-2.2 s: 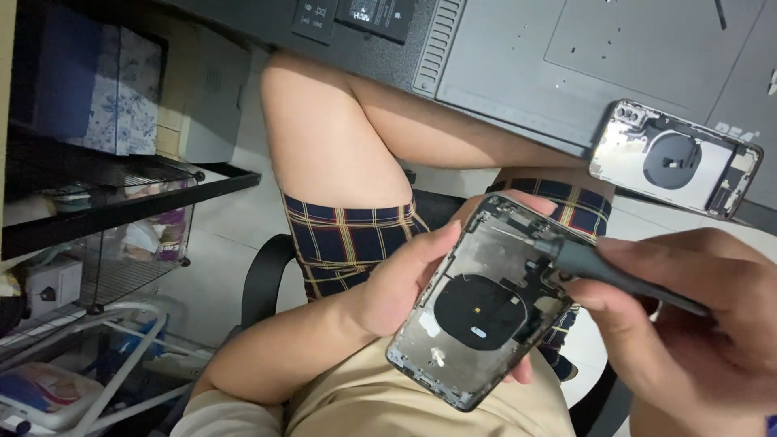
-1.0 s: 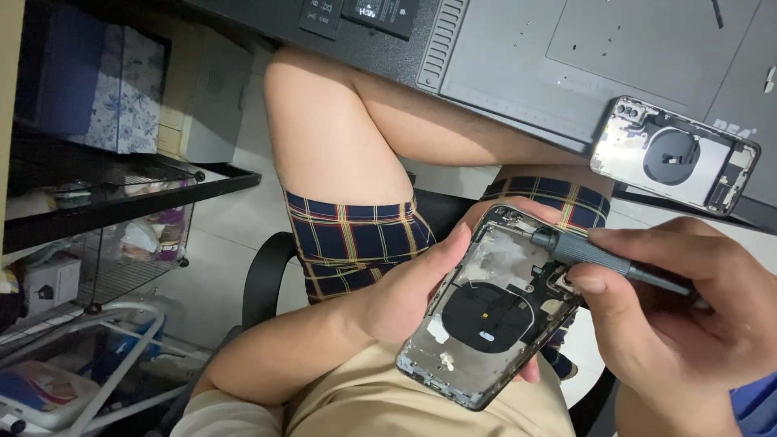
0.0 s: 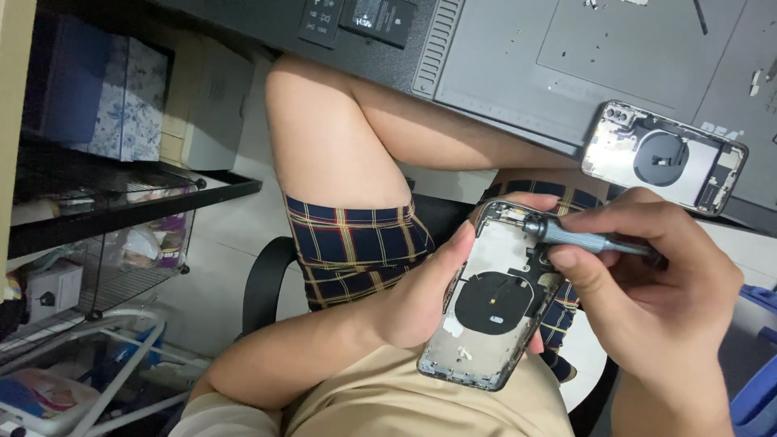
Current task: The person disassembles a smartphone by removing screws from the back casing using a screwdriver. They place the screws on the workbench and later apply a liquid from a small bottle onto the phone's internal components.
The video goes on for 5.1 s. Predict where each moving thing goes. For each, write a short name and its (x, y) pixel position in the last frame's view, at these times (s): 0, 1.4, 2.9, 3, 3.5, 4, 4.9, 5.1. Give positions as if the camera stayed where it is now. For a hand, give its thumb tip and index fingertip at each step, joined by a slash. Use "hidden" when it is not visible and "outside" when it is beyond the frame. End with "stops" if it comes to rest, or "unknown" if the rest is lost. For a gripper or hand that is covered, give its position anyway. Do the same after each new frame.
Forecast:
open phone back casing with black charging coil and white sticker: (495, 296) (503, 306) (507, 310) (508, 309) (505, 307) (500, 305) (496, 295) (478, 262)
blue-grey precision screwdriver: (588, 240) (593, 254) (602, 260) (604, 262) (600, 259) (596, 258) (601, 256) (673, 181)
left hand: (471, 224)/(554, 208) (476, 240)/(560, 221) (489, 240)/(568, 215) (487, 240)/(567, 214) (486, 238)/(566, 214) (479, 238)/(560, 213) (475, 222)/(553, 198) (441, 197)/(503, 157)
right hand: (561, 246)/(580, 224) (560, 259)/(575, 235) (578, 269)/(587, 237) (575, 266)/(589, 237) (578, 266)/(591, 238) (571, 262)/(596, 223) (578, 257)/(586, 230) (640, 170)/(658, 147)

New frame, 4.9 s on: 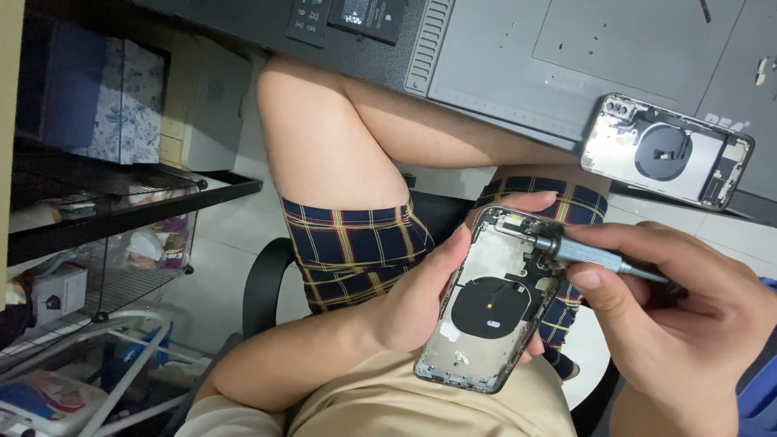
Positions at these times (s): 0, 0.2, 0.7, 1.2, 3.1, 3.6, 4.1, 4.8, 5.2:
open phone back casing with black charging coil and white sticker: (492, 300) (473, 266) (449, 239) (448, 226) (541, 294) (522, 309) (520, 320) (488, 256) (493, 257)
blue-grey precision screwdriver: (599, 259) (674, 178) (574, 42) (575, 58) hidden hidden hidden hidden hidden
small teal bottle with blue nozzle: hidden hidden hidden hidden (684, 345) (611, 324) (617, 328) (649, 362) (601, 363)
left hand: (467, 227)/(549, 199) (433, 200)/(499, 157) (405, 179)/(463, 140) (401, 163)/(464, 128) (491, 209)/(574, 234) (487, 221)/(574, 316) (498, 235)/(566, 342) (415, 188)/(550, 215) (416, 200)/(561, 232)
right hand: (575, 260)/(583, 231) (640, 167)/(659, 144) (561, 41)/(564, 23) (574, 52)/(533, 18) (626, 353)/(684, 292) (590, 363)/(601, 262) (638, 370)/(601, 269) (598, 379)/(639, 314) (558, 386)/(605, 310)

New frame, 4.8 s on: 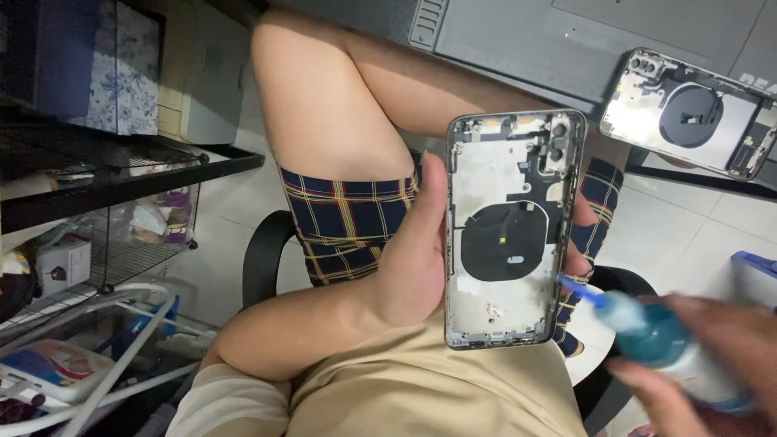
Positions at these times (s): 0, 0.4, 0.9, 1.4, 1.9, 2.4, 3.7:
open phone back casing with black charging coil and white sticker: (510, 232) (516, 232) (534, 257) (551, 286) (569, 301) (567, 299) (531, 306)
small teal bottle with blue nozzle: (670, 346) (623, 346) (647, 339) (675, 332) (666, 339) (658, 336) (644, 325)
left hand: (432, 156)/(580, 188) (433, 169)/(592, 206) (458, 220)/(594, 225) (497, 250)/(587, 228) (532, 268)/(632, 270) (534, 265)/(610, 276) (534, 246)/(540, 240)
right hand: (614, 363)/(662, 297) (574, 369)/(631, 292) (596, 364)/(662, 290) (640, 366)/(687, 283) (674, 374)/(666, 291) (665, 395)/(656, 288) (661, 376)/(636, 271)

